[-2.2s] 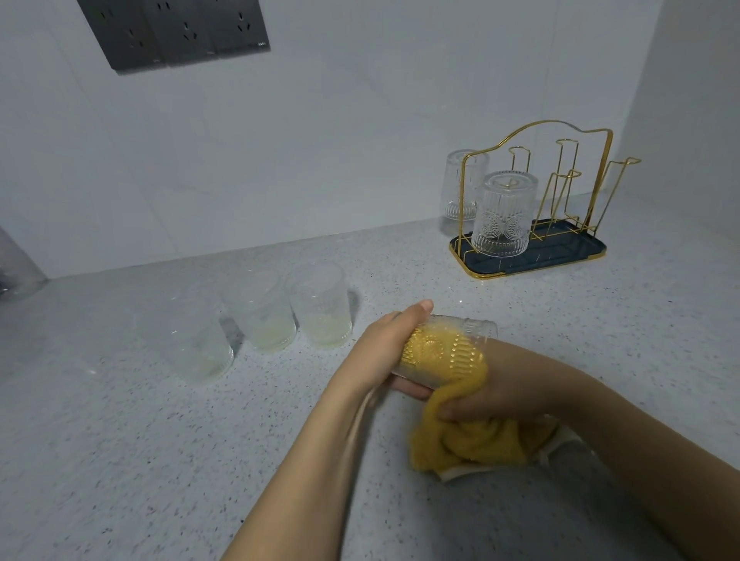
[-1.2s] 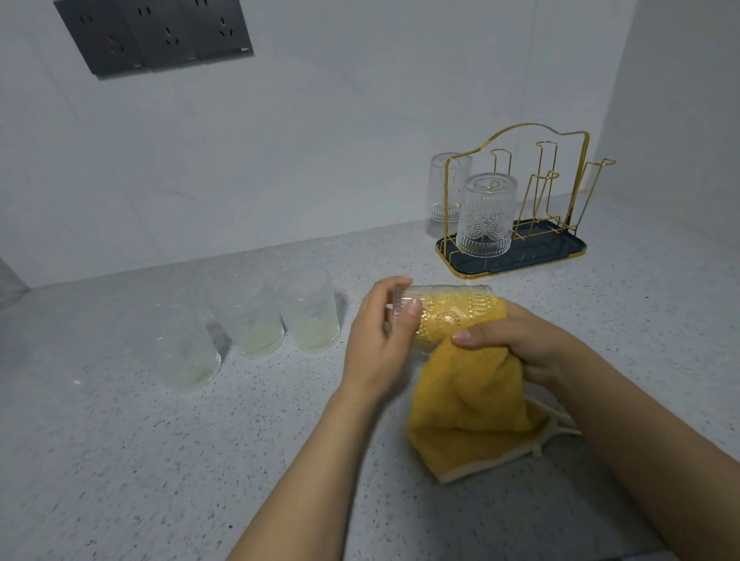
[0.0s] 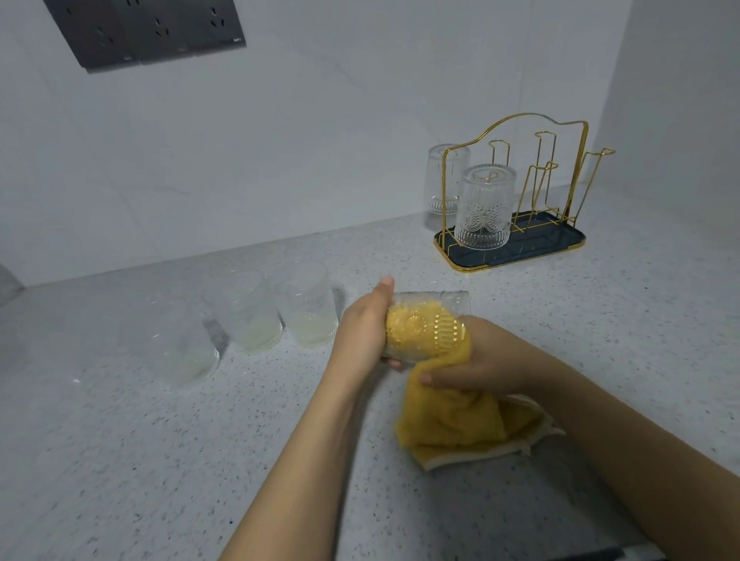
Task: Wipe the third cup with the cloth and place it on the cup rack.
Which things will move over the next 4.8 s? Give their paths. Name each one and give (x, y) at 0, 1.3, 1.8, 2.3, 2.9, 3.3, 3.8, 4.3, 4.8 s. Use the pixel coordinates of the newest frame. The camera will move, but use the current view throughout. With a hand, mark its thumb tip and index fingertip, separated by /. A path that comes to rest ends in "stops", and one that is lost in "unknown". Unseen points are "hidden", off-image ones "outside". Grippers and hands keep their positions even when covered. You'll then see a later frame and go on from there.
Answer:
clear patterned glass cup: (423, 325) (407, 332) (417, 316) (411, 307) (411, 312) (413, 328) (410, 324) (407, 331) (399, 313)
yellow cloth: (456, 399) (428, 423) (441, 420) (450, 405) (451, 400) (451, 416) (457, 413) (481, 397) (475, 335)
left hand: (387, 274)/(410, 319) (398, 274)/(410, 321) (388, 257)/(393, 291) (382, 274)/(392, 271) (381, 285)/(395, 275) (400, 274)/(410, 326) (397, 293)/(398, 291) (403, 284)/(422, 308) (424, 303)/(422, 285)
right hand: (411, 377)/(406, 351) (388, 402)/(386, 362) (404, 375)/(377, 340) (417, 367)/(393, 323) (414, 373)/(401, 335) (415, 387)/(407, 358) (411, 381)/(417, 366) (434, 387)/(423, 344) (458, 296)/(471, 277)

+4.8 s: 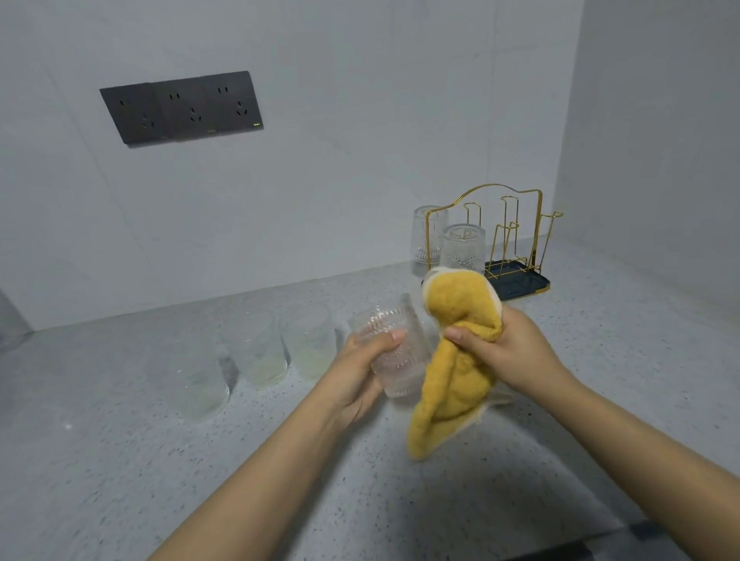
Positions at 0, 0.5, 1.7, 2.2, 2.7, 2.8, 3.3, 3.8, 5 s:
clear patterned glass cup: (393, 346) (398, 329) (396, 330) (397, 335) (400, 362) (409, 365) (414, 367) (417, 346) (427, 341)
yellow cloth: (454, 361) (437, 373) (435, 381) (437, 373) (444, 392) (442, 397) (460, 399) (452, 383) (467, 378)
left hand: (414, 337)/(411, 322) (413, 311)/(423, 312) (412, 311)/(420, 310) (418, 315)/(430, 320) (429, 355)/(386, 327) (434, 350)/(407, 332) (406, 323)/(436, 343) (395, 328)/(432, 344) (425, 329)/(431, 342)
right hand: (440, 330)/(449, 315) (452, 317)/(412, 327) (449, 315)/(414, 329) (455, 314)/(434, 307) (464, 291)/(446, 287) (448, 291)/(418, 312) (451, 280)/(453, 333) (447, 279)/(455, 327) (466, 270)/(470, 318)

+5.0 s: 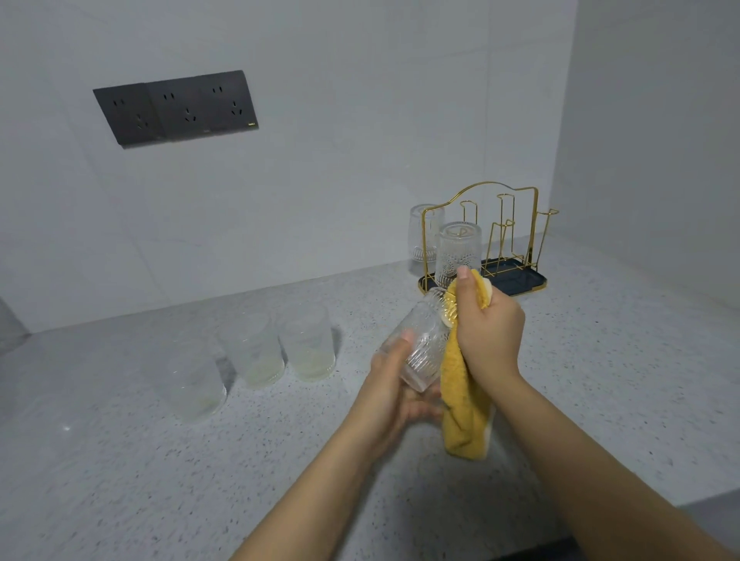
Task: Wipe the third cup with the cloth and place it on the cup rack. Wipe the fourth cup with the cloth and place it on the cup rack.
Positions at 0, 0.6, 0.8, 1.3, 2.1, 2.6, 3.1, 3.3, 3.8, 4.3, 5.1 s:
clear patterned glass cup: (422, 339) (432, 333) (431, 324) (415, 227) (447, 154) (463, 205) (467, 219) stops
yellow cloth: (462, 376) (469, 373) (469, 371) (488, 333) (489, 277) (493, 271) (490, 273) (491, 273) (476, 301) (459, 411) (435, 432)
left hand: (421, 327)/(427, 341) (430, 329)/(422, 328) (440, 348)/(409, 313) (393, 215)/(389, 221) (451, 140)/(430, 122) (471, 192)/(468, 174) (475, 211)/(473, 192) (474, 211)/(471, 194) (441, 179)/(443, 176) (374, 304)/(372, 285) (338, 326)/(293, 314)
right hand: (461, 268)/(465, 316) (482, 263)/(479, 310) (486, 258)/(479, 303) (500, 218)/(498, 264) (497, 188)/(500, 225) (508, 189)/(509, 223) (508, 190)/(508, 224) (506, 191)/(508, 225) (485, 204)/(474, 245) (436, 278)/(454, 320) (407, 308)/(426, 352)

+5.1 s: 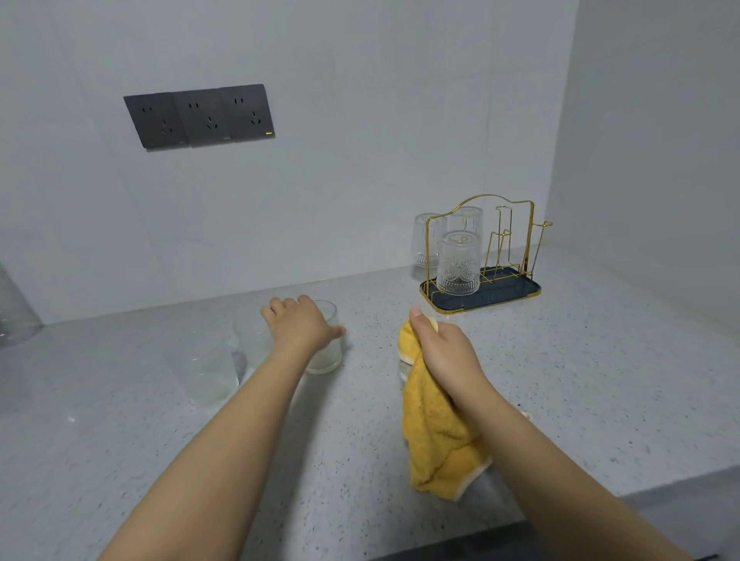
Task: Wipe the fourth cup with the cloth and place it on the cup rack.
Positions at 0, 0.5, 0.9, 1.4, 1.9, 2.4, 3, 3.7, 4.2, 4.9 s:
clear patterned glass cup: (321, 337) (355, 352) (367, 365) (350, 350) (368, 345) (378, 345) (375, 345) (372, 348) (374, 344) (380, 348)
yellow cloth: (436, 416) (432, 408) (416, 418) (402, 423) (404, 416) (406, 412) (405, 411) (405, 411) (404, 410) (415, 413)
left hand: (346, 323)/(303, 311) (370, 338)/(325, 294) (367, 324)/(375, 334) (361, 327)/(348, 336) (373, 330)/(364, 326) (364, 325)/(367, 319) (363, 322)/(358, 311) (384, 328)/(367, 323) (368, 327)/(360, 317) (384, 328)/(359, 315)
right hand: (413, 305)/(430, 345) (435, 301)/(419, 319) (400, 323)/(389, 321) (366, 348)/(365, 315) (394, 335)/(385, 319) (408, 323)/(401, 318) (407, 325)/(397, 316) (407, 330)/(398, 320) (408, 325)/(401, 319) (415, 319)/(397, 323)

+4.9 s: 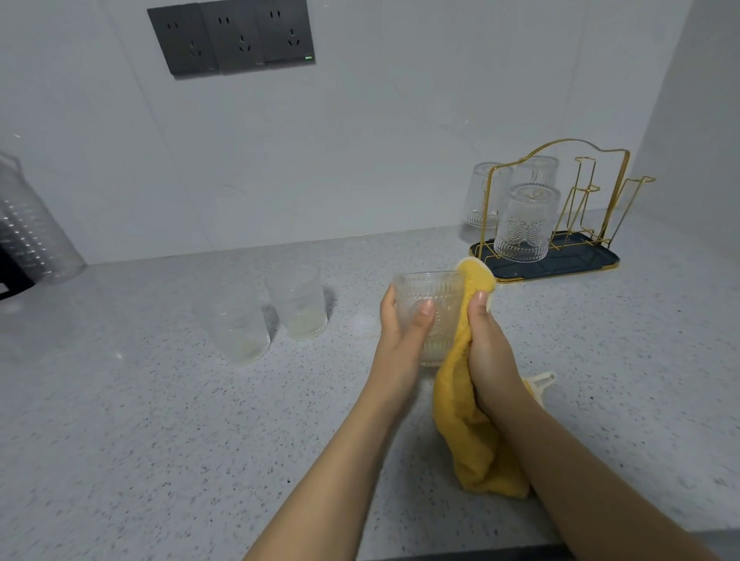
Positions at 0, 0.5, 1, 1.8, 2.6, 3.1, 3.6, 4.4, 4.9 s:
clear patterned glass cup: (429, 318) (429, 322) (437, 327) (412, 309) (443, 348) (452, 355) (444, 316) (440, 343) (443, 322)
yellow cloth: (465, 396) (467, 398) (475, 393) (447, 393) (493, 393) (496, 409) (481, 384) (479, 410) (469, 377)
left hand: (439, 297)/(405, 278) (419, 296)/(422, 293) (449, 305)/(442, 303) (404, 290)/(405, 284) (452, 329)/(458, 331) (464, 322)/(473, 339) (434, 300)/(425, 291) (434, 303)/(441, 328) (437, 298)/(427, 291)
right hand: (475, 288)/(449, 290) (475, 288)/(438, 303) (482, 280)/(446, 295) (451, 296)/(437, 282) (495, 268)/(466, 282) (471, 391)/(443, 362) (449, 314)/(459, 294) (430, 387)/(423, 365) (460, 325)/(431, 318)

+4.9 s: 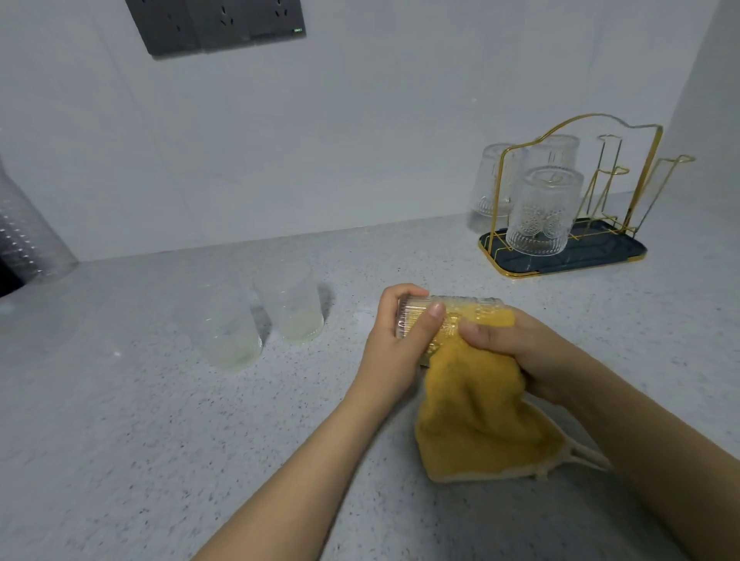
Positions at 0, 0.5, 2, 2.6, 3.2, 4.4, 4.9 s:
clear patterned glass cup: (449, 330) (456, 329) (450, 328) (446, 329) (446, 332) (458, 321) (464, 322)
left hand: (442, 304)/(430, 293) (440, 295)/(436, 302) (430, 288)/(433, 301) (426, 281)/(430, 299) (430, 289)/(432, 304) (456, 300)/(436, 284) (458, 311)/(445, 283)
right hand: (469, 342)/(435, 327) (461, 349)/(440, 324) (453, 384)/(426, 330) (438, 388)/(427, 325) (438, 396)/(428, 339) (466, 375)/(435, 320) (474, 355)/(453, 320)

